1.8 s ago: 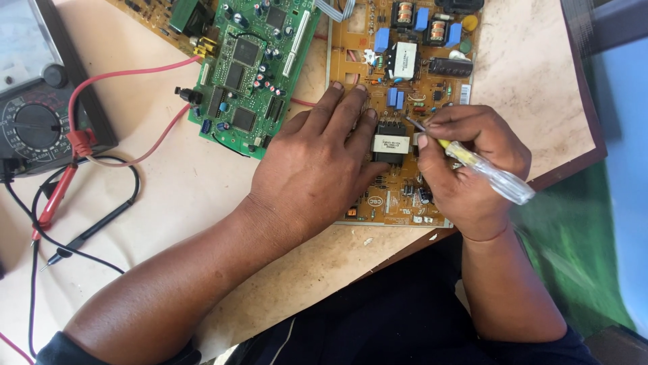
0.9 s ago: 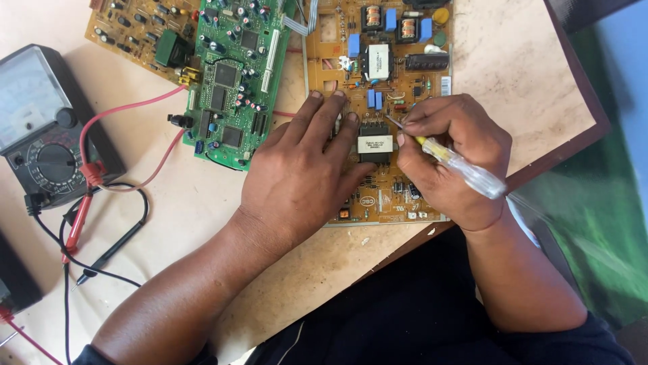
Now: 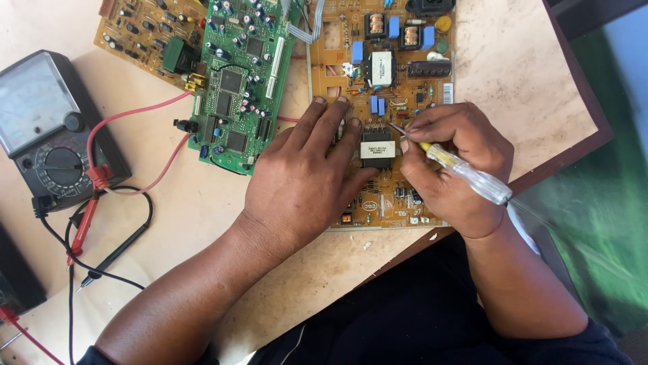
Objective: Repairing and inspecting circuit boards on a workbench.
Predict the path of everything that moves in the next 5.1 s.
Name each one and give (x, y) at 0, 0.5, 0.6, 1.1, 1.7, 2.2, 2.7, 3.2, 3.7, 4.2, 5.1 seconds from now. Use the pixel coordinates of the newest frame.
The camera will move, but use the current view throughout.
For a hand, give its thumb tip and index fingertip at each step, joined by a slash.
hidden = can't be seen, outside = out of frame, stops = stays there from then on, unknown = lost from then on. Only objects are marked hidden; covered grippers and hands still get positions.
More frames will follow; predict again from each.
clear and yellow tester screwdriver: (453, 163) (451, 167) (450, 163) (453, 165) (447, 163) (454, 158) (455, 162) (452, 155) (457, 164) (485, 151) (455, 167)
left hand: (367, 170)/(349, 122) (365, 170)/(350, 120) (366, 170)/(349, 121) (368, 171)/(348, 120) (365, 172)/(347, 120) (365, 173)/(347, 121) (367, 171)/(347, 121) (366, 173)/(346, 122) (366, 174)/(347, 122) (368, 174)/(352, 127) (376, 189)/(355, 133)
right hand: (406, 146)/(418, 138) (405, 151)/(419, 143) (404, 148)/(418, 139) (406, 149)/(419, 140) (402, 144)/(415, 138) (407, 145)/(420, 138) (407, 146)/(421, 138) (404, 142)/(417, 135) (406, 148)/(422, 141) (429, 140)/(462, 127) (415, 155)/(424, 144)

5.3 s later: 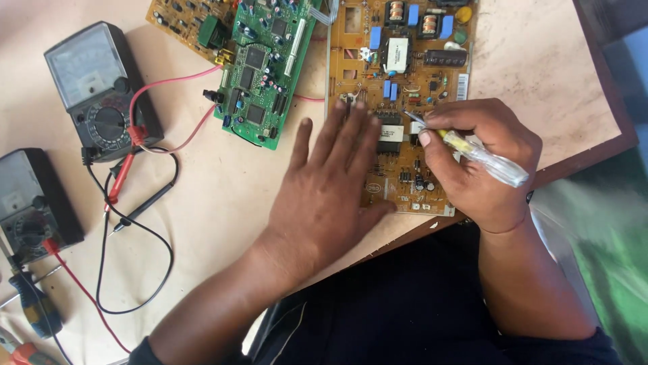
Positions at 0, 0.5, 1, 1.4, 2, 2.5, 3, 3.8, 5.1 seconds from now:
clear and yellow tester screwdriver: (467, 148) (425, 151) (421, 151) (417, 152) (444, 124) (439, 126) (431, 133) (400, 148) (459, 126)
left hand: (389, 206)/(370, 120) (404, 221)/(374, 135) (403, 220)/(372, 135) (404, 220)/(372, 135) (402, 215)/(373, 132) (402, 216)/(372, 131) (403, 217)/(371, 131) (403, 217)/(368, 129) (404, 214)/(362, 152)
right hand: (422, 132)/(434, 119) (389, 138)/(397, 125) (387, 135)/(395, 127) (386, 135)/(392, 128) (401, 123)/(418, 109) (397, 115)/(414, 107) (392, 118)/(405, 112) (375, 146)/(373, 125) (421, 118)/(429, 106)

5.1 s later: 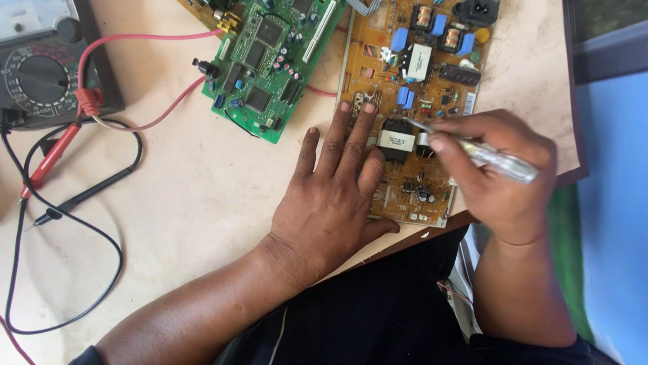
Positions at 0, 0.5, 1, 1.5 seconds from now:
clear and yellow tester screwdriver: (472, 149) (483, 210) (464, 225) (471, 214)
left hand: (396, 223)/(368, 157) (370, 171)/(361, 165) (369, 169)/(369, 160) (384, 150)/(394, 141)
right hand: (436, 135)/(446, 125) (443, 197)/(460, 186) (412, 198)/(434, 194) (420, 191)/(444, 187)

